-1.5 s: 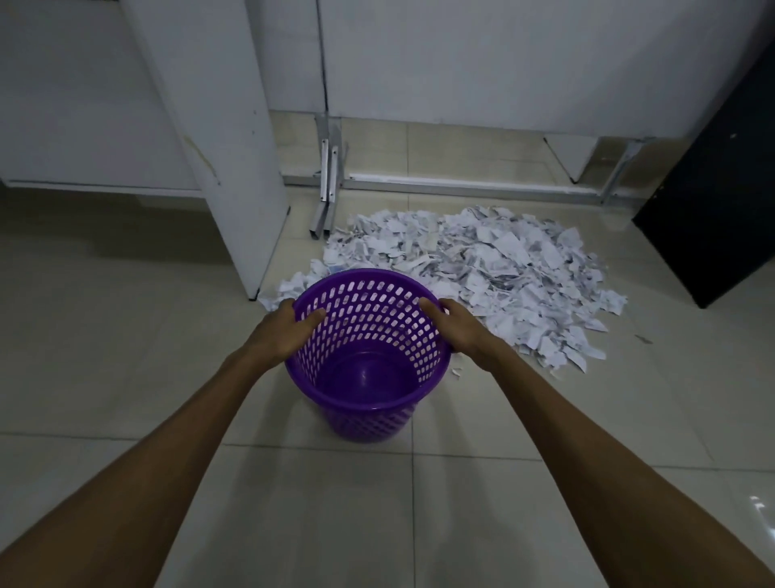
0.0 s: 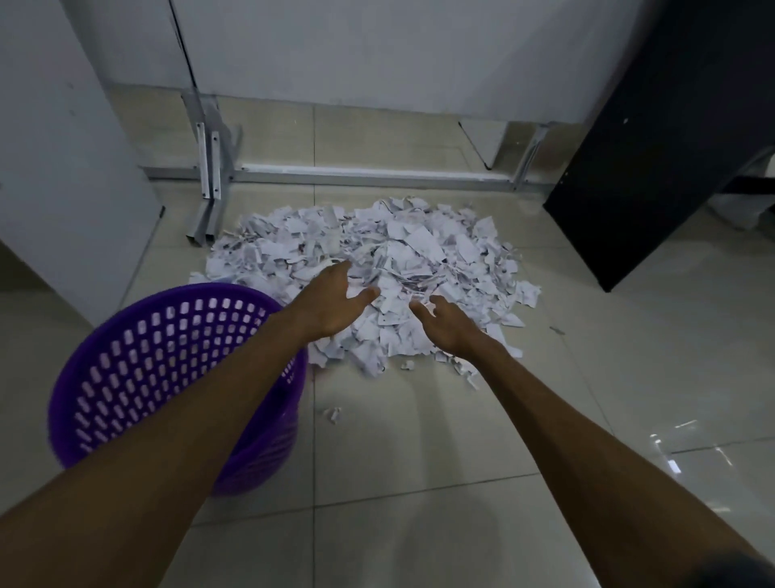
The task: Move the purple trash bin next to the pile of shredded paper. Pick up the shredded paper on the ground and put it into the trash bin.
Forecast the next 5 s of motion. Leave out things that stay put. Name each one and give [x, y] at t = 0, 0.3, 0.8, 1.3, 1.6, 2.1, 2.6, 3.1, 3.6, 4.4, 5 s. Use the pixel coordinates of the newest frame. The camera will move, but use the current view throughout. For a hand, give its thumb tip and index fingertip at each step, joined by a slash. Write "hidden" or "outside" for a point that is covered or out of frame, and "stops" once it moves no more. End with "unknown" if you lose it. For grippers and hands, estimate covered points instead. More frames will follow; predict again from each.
handful of white shredded paper: hidden hidden [396, 347] [395, 347] [416, 334] [384, 274] [260, 274] [224, 328] [216, 404] stops
left hand: [380, 286]/[351, 258] [407, 308]/[380, 291] [401, 348]/[387, 335] [392, 350]/[386, 338] [399, 333]/[384, 308] [352, 283]/[329, 245] [201, 308]/[178, 266] [147, 330]/[139, 316] [142, 325]/[132, 296] [258, 272]/[231, 241] [397, 295]/[377, 274]
right hand: [408, 299]/[428, 301] [422, 318]/[443, 301] [408, 336]/[428, 306] [410, 339]/[406, 337] [422, 329]/[426, 316] [387, 272]/[401, 256] [236, 275]/[254, 252] [184, 334]/[192, 319] [191, 343]/[199, 313] [291, 266]/[284, 262] [409, 307]/[408, 309]

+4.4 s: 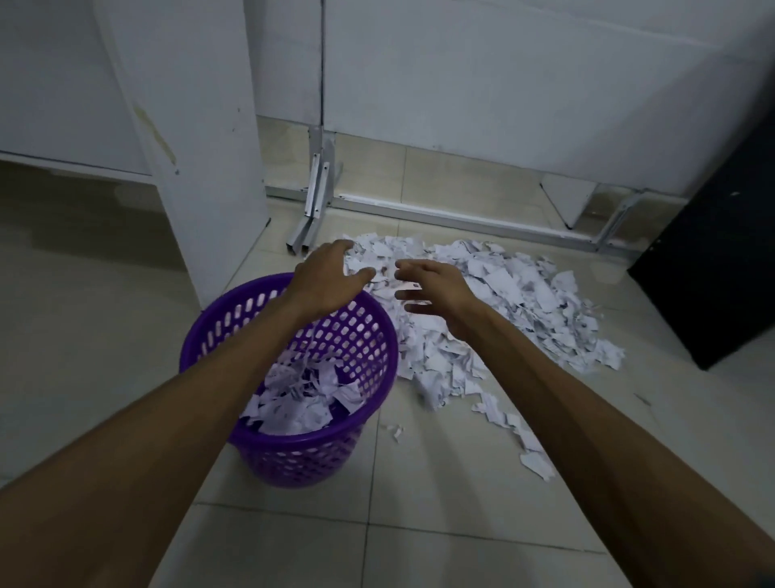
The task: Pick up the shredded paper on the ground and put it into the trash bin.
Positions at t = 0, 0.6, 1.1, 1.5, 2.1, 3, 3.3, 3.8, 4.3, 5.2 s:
handful of white shredded paper: hidden hidden [454, 355] [448, 359] [457, 353] [498, 302] [476, 274] [371, 261] [309, 287] [302, 369]
left hand: [374, 268]/[352, 240] [485, 320]/[464, 299] [427, 336]/[398, 325] [429, 335]/[417, 334] [452, 325]/[450, 340] [488, 287]/[480, 290] [453, 252]/[455, 264] [344, 262]/[348, 250] [269, 296]/[269, 278] [279, 292]/[283, 279]
right hand: [404, 268]/[396, 264] [491, 337]/[489, 340] [497, 335]/[514, 331] [466, 361]/[479, 333] [456, 356]/[463, 337] [508, 308]/[510, 302] [491, 279]/[493, 270] [377, 267]/[379, 255] [312, 294]/[317, 283] [338, 325]/[322, 301]

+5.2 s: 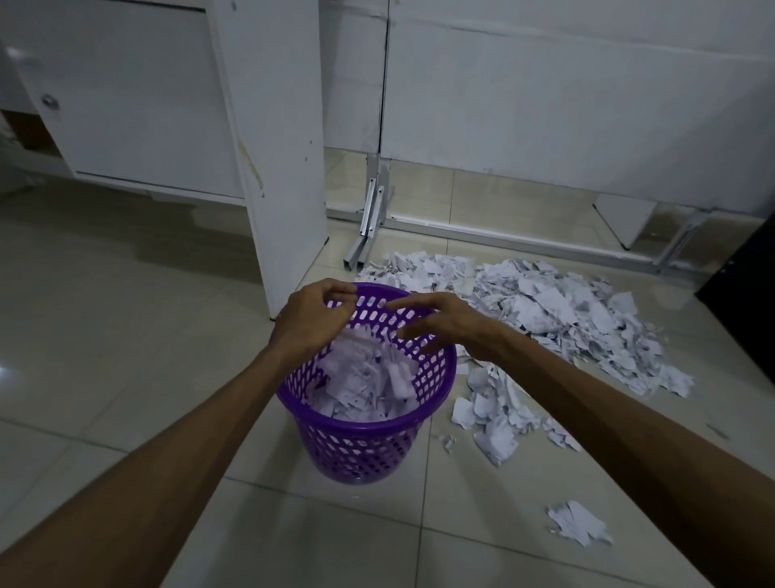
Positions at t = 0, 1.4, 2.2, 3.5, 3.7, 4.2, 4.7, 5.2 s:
handful of white shredded paper: hidden [524, 413] [543, 418] [534, 408] [547, 401] [537, 341] [408, 311] [363, 379]
left hand: [352, 298]/[355, 287] [524, 452]/[496, 393] [526, 432]/[520, 390] [535, 426]/[522, 395] [541, 410]/[532, 378] [544, 346]/[542, 305] [405, 326]/[405, 281] [351, 334]/[356, 305]
right hand: [403, 329]/[390, 307] [560, 530]/[558, 492] [607, 407]/[616, 401] [545, 401]/[548, 397] [556, 386]/[561, 383] [557, 328]/[562, 323] [425, 301]/[430, 296] [379, 314]/[392, 292]

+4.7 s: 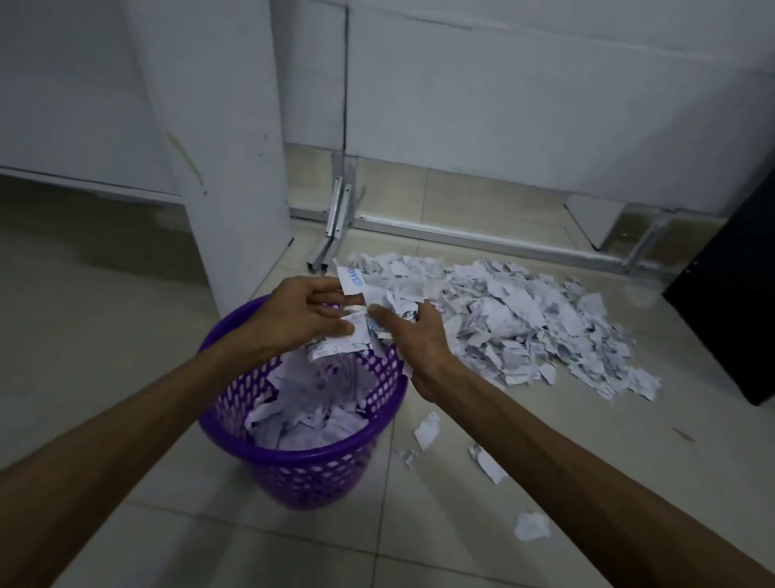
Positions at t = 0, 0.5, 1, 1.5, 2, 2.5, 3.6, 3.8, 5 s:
handful of white shredded paper: [361, 318] [314, 394] stops
handful of white shredded paper: hidden hidden hidden hidden [506, 447] [499, 439] [477, 433] [464, 430] [520, 373]
left hand: [349, 336]/[352, 286] [290, 346]/[298, 313] [328, 335]/[327, 330] [511, 373]/[509, 350] [471, 457]/[445, 415] [452, 448]/[415, 419] [465, 407]/[456, 389] [456, 410]/[458, 404] [500, 341]/[509, 346]
right hand: [373, 308]/[380, 302] [321, 323]/[338, 298] [371, 308]/[367, 301] [489, 398]/[490, 389] [492, 568]/[528, 495] [474, 461]/[515, 414] [461, 466]/[496, 407] [444, 450]/[474, 396] [532, 363]/[528, 362]

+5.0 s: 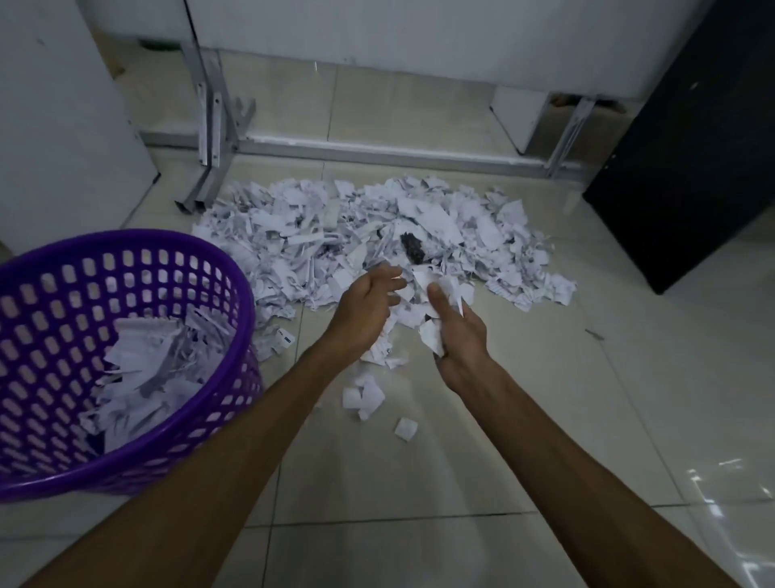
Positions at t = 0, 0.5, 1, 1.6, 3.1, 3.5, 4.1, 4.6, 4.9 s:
handful of white shredded paper: [421, 303] [283, 213] [187, 315] [164, 375] stops
handful of white shredded paper: hidden hidden hidden hidden [382, 326] [373, 343] [361, 350] [354, 348] [365, 346]
left hand: [388, 271]/[403, 274] [263, 192]/[260, 167] [120, 255]/[135, 234] [217, 162]/[251, 157] [349, 384]/[318, 343] [350, 382]/[322, 339] [348, 385]/[323, 341] [352, 387]/[340, 329] [346, 369]/[346, 326]
right hand: [427, 291]/[428, 290] [262, 178]/[257, 196] [124, 269]/[144, 262] [278, 216]/[262, 216] [360, 333]/[394, 295] [373, 324]/[382, 303] [355, 343]/[381, 298] [338, 366]/[347, 353] [356, 360]/[360, 363]

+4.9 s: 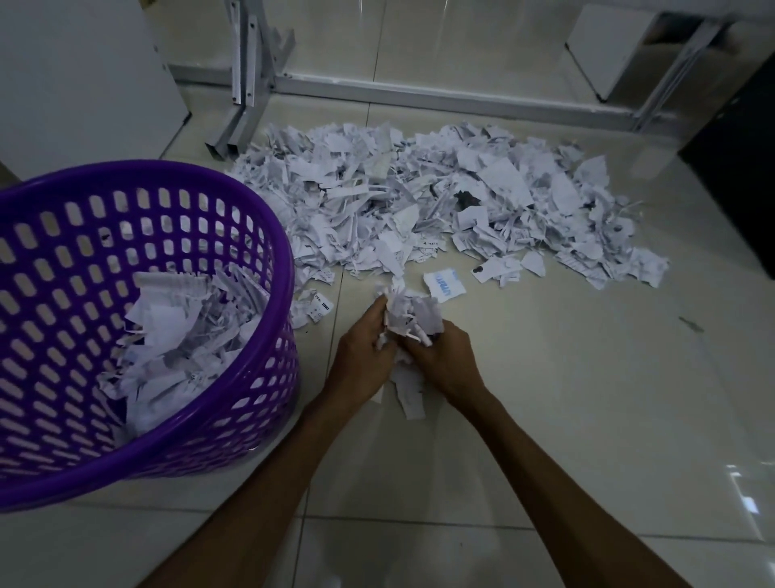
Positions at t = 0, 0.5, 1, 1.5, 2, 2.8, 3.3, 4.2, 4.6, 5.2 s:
handful of white shredded paper: [411, 318] [456, 274] [398, 171] [174, 225] [175, 344] stops
handful of white shredded paper: hidden hidden hidden hidden hidden [394, 372] [408, 340] [393, 365] [382, 358] [376, 347]
left hand: [392, 344]/[395, 294] [427, 282]/[440, 247] [336, 163]/[350, 110] [25, 231]/[63, 169] [34, 217]/[84, 198] [456, 225]/[457, 230] [373, 295]/[379, 290] [355, 335]/[357, 319] [356, 341]/[366, 326] [364, 358]/[360, 330]
right hand: [404, 334]/[408, 338] [444, 287]/[450, 302] [336, 169]/[389, 232] [3, 232]/[38, 254] [40, 309]/[110, 221] [450, 289]/[441, 282] [407, 314]/[429, 276] [376, 432]/[394, 327] [352, 398]/[374, 317] [380, 359]/[376, 347]

